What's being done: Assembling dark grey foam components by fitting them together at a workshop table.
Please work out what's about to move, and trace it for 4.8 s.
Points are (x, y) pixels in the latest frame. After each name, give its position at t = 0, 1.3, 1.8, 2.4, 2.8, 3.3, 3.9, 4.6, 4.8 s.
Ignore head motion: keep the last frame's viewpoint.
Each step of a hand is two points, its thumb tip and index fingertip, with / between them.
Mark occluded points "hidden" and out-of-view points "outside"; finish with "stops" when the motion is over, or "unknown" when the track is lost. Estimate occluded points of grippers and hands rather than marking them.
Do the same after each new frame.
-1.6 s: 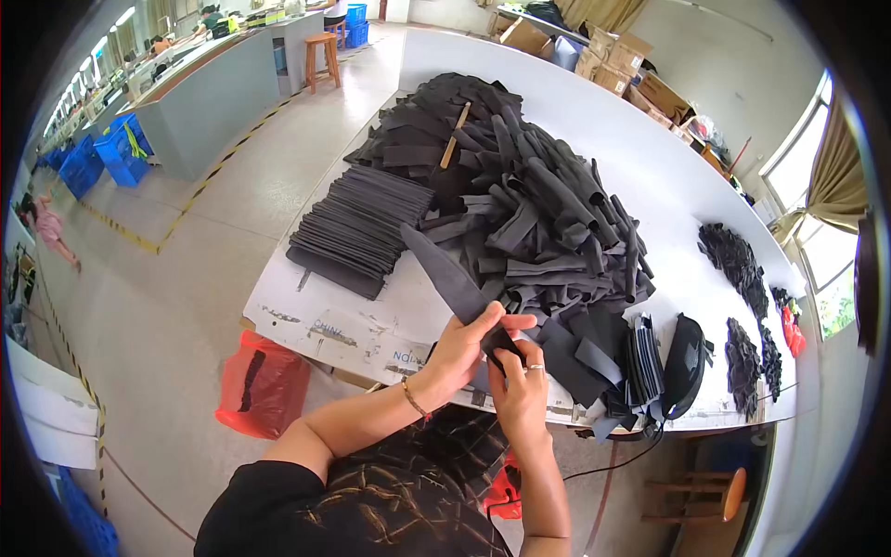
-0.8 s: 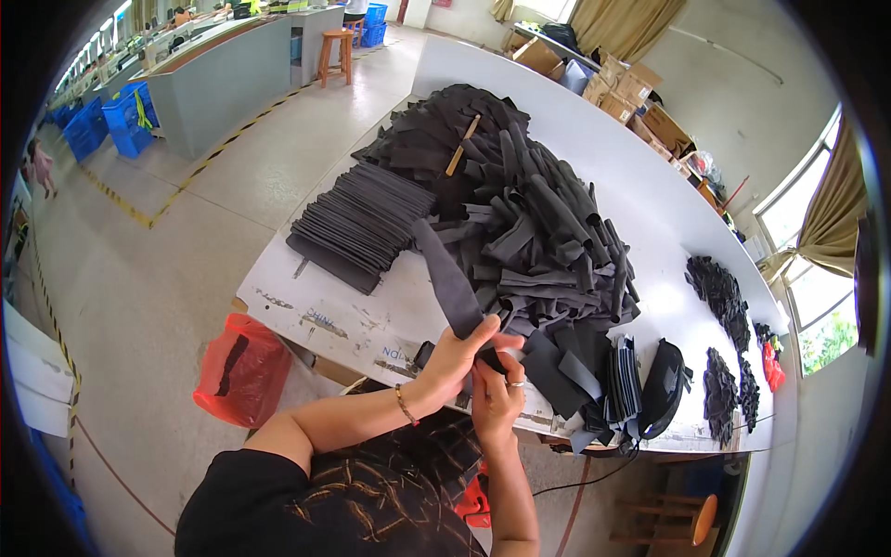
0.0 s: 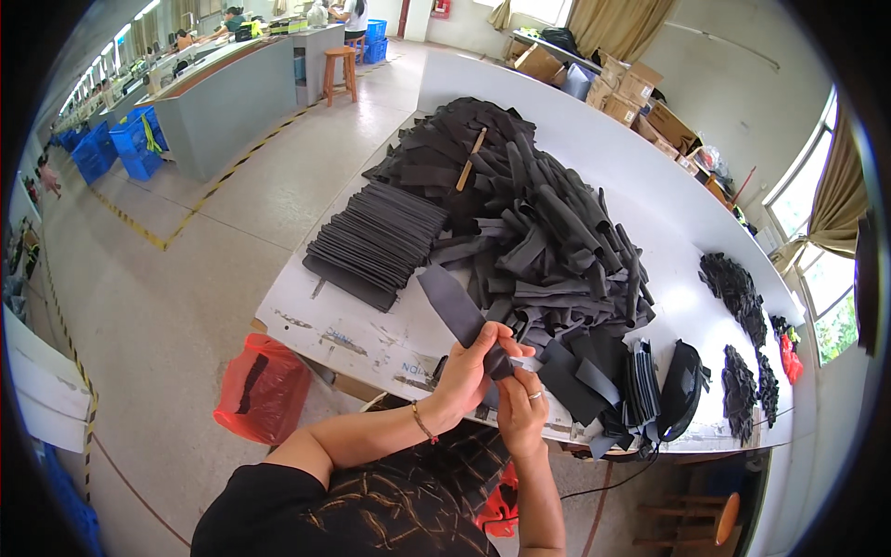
dark grey fabric sleeve: (459, 315) (516, 355) (499, 386) stops
dark grey fabric sleeve: hidden hidden hidden hidden (464, 253) (476, 286) (476, 302) (482, 305) (483, 303)
black foam insert strip: hidden hidden hidden (559, 370) (559, 370) (560, 367) (547, 373) (542, 359) (546, 356)
left hand: (485, 324)/(506, 335) (464, 312)/(477, 311) (454, 367)/(452, 355) (468, 235)/(461, 229) (466, 245)/(458, 243) (472, 300)/(483, 291) (490, 314)/(496, 297) (495, 315)/(503, 305) (500, 318)/(506, 301)
right hand: (501, 382)/(504, 376) (541, 391)/(547, 392) (534, 399)/(537, 399) (569, 403)/(579, 385) (551, 409)/(558, 391) (568, 392)/(575, 388) (530, 394)/(549, 382) (543, 379)/(542, 349) (549, 382)/(547, 349)

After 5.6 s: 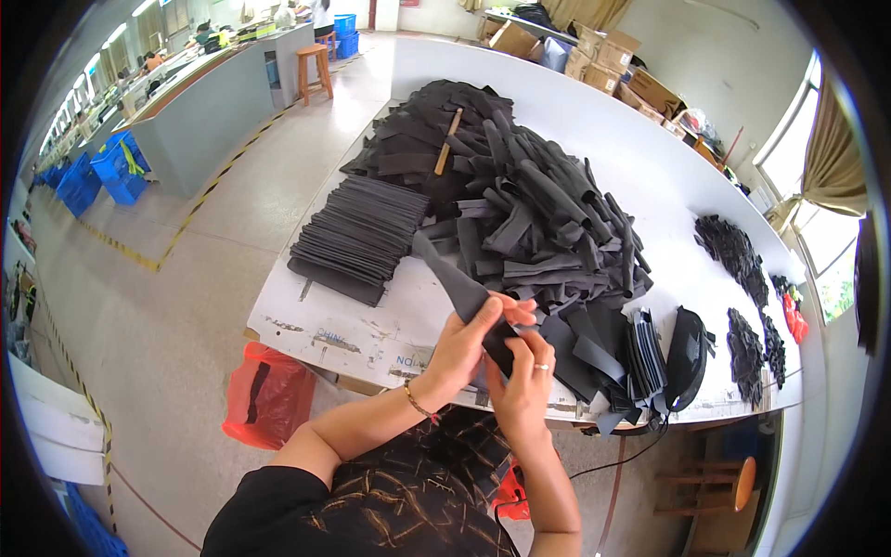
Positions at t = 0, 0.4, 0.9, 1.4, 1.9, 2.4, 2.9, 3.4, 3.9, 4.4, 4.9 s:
dark grey fabric sleeve: (461, 288) (457, 283) (446, 279) (450, 292) (453, 303) (457, 300) (489, 327) (496, 329) (477, 316) (471, 314) (497, 348)
black foam insert strip: (504, 351) (491, 335) (488, 346) (515, 343) (523, 347) hidden hidden hidden hidden hidden hidden
left hand: (494, 301)/(513, 304) (483, 300)/(506, 305) (485, 302)/(507, 307) (493, 318)/(515, 324) (482, 310)/(503, 306) (482, 302)/(507, 301) (456, 286)/(473, 282) (453, 288)/(464, 285) (489, 311)/(508, 316) (480, 300)/(493, 311) (463, 306)/(468, 297)
right hand: (499, 358)/(512, 341) (488, 352)/(496, 341) (485, 351)/(490, 338) (495, 363)/(501, 354) (503, 372)/(509, 369) (501, 359)/(513, 359) (536, 359)/(542, 359) (539, 368)/(537, 359) (515, 367)/(520, 374) (522, 370)/(524, 376) (559, 358)/(552, 364)

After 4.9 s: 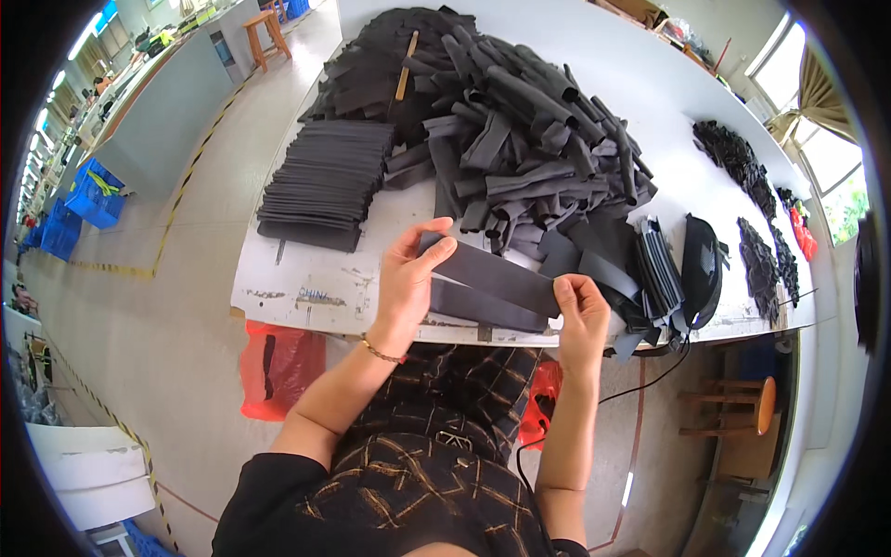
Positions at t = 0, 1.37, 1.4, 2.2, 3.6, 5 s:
dark grey fabric sleeve: (490, 276) (486, 309) stops
dark grey fabric sleeve: hidden hidden hidden (434, 172) (460, 222) (439, 227)
black foam insert strip: hidden hidden hidden (559, 261) (535, 267) (503, 291)
left hand: (443, 235)/(447, 223) (442, 92)/(433, 95) (440, 92)/(428, 97) (416, 177)/(416, 185) (466, 228)/(481, 214) (491, 247)/(513, 249)
right hand: (561, 278)/(554, 286) (606, 291)/(613, 274) (605, 289)/(612, 273) (547, 276)/(581, 251) (549, 292)/(546, 260) (498, 300)/(507, 283)

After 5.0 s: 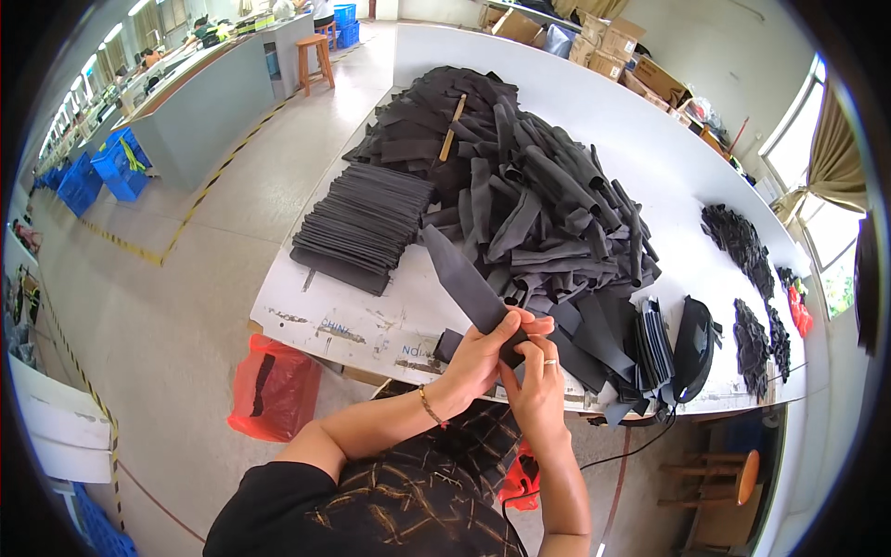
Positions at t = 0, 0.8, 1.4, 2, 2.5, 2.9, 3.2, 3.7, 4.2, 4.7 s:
dark grey fabric sleeve: (466, 287) (480, 300) (518, 318) (531, 333) (519, 341) stops
dark grey fabric sleeve: (480, 198) (480, 198) (480, 198) (480, 198) (480, 198) (477, 198) (462, 195) (464, 210) (490, 257) (503, 273)
black foam insert strip: (515, 352) (540, 340) hidden hidden hidden hidden hidden hidden hidden hidden
black foam insert strip: hidden hidden hidden hidden hidden hidden hidden (613, 322) (539, 341) (541, 323)
left hand: (512, 312)/(530, 316) (502, 310)/(527, 307) (498, 310)/(531, 296) (470, 294)/(480, 289) (469, 272)/(471, 262) (480, 206)/(467, 214) (461, 204)/(459, 206) (455, 213)/(468, 218) (489, 264)/(494, 265) (503, 281)/(514, 277)
right hand: (509, 360)/(521, 345) (522, 364)/(526, 360) (541, 350)/(541, 353) (545, 361)/(548, 360) (552, 359)/(562, 350) (594, 358)/(607, 341) (594, 360)/(601, 340) (615, 333)/(625, 316) (538, 364)/(555, 330) (549, 347)/(559, 320)

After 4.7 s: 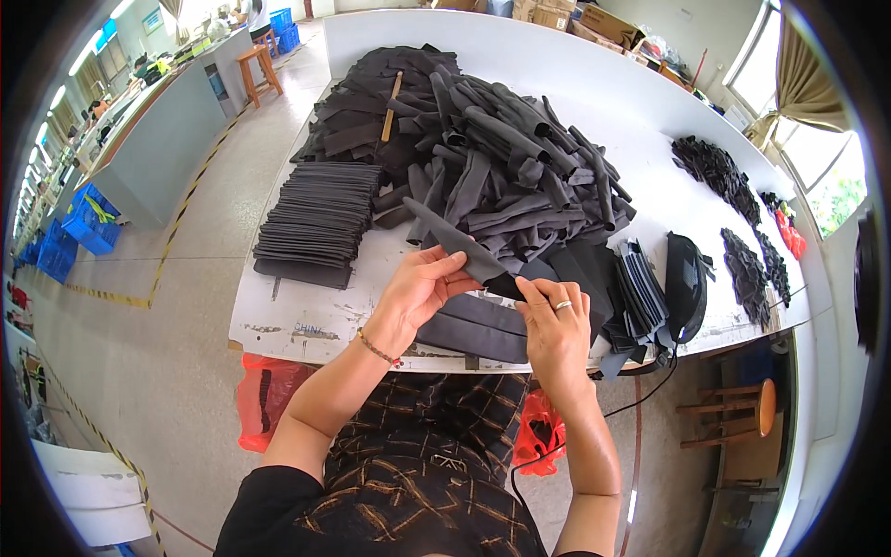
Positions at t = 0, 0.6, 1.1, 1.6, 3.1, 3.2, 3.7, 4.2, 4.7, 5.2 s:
dark grey fabric sleeve: (457, 242) (405, 248) (408, 258) (413, 257) (439, 287) (446, 286) (468, 280) (485, 286) (468, 309) (468, 309)
dark grey fabric sleeve: hidden hidden hidden hidden hidden hidden (420, 185) (420, 185) (418, 184) (398, 208)
black foam insert strip: (507, 287) (493, 304) (485, 307) hidden hidden hidden hidden hidden hidden hidden
left hand: (461, 250)/(472, 244) (474, 263)/(486, 239) (469, 267)/(481, 272) (473, 265)/(490, 268) (413, 259)/(424, 252) (418, 261)/(430, 253) (413, 253)/(422, 250) (440, 264)/(439, 262) (423, 188)/(412, 188) (399, 196)/(396, 198)
right hand: (521, 310)/(524, 280) (486, 315)/(504, 282) (476, 322)/(488, 303) (495, 319)/(500, 311) (514, 335)/(512, 325) (515, 331)/(516, 323) (544, 304)/(546, 305) (548, 291)/(551, 295) (566, 307)/(574, 300) (567, 292)/(570, 288)

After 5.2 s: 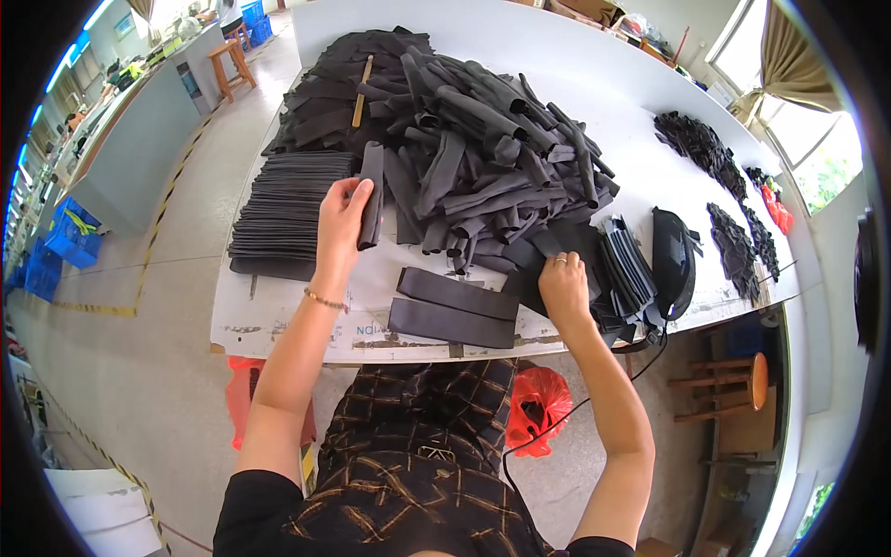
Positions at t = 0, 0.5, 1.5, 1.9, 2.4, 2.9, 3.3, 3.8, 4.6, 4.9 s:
dark grey fabric sleeve: (370, 195) (385, 231) (403, 233) (406, 238) (354, 233) (372, 247) (385, 248) (408, 258) (426, 280) (435, 281)
black foam insert strip: hidden (533, 264) (484, 298) (478, 276) (459, 291) (462, 300) (480, 295) hidden hidden hidden
left hand: (373, 182)/(370, 184) (388, 217)/(400, 216) (421, 230)/(409, 208) (427, 240)/(412, 210) (433, 248)/(453, 247) (452, 265)/(476, 262) (413, 231)/(439, 221) (434, 250)/(462, 238) (390, 243)/(406, 234) (392, 245)/(407, 234)
right hand: (552, 271)/(555, 268) (536, 285)/(554, 262) (485, 319)/(491, 291) (501, 291)/(496, 276) (464, 312)/(477, 286) (463, 311)/(470, 294) (480, 310)/(482, 305) (489, 312)/(489, 307) (508, 328)/(501, 314) (505, 320)/(506, 304)

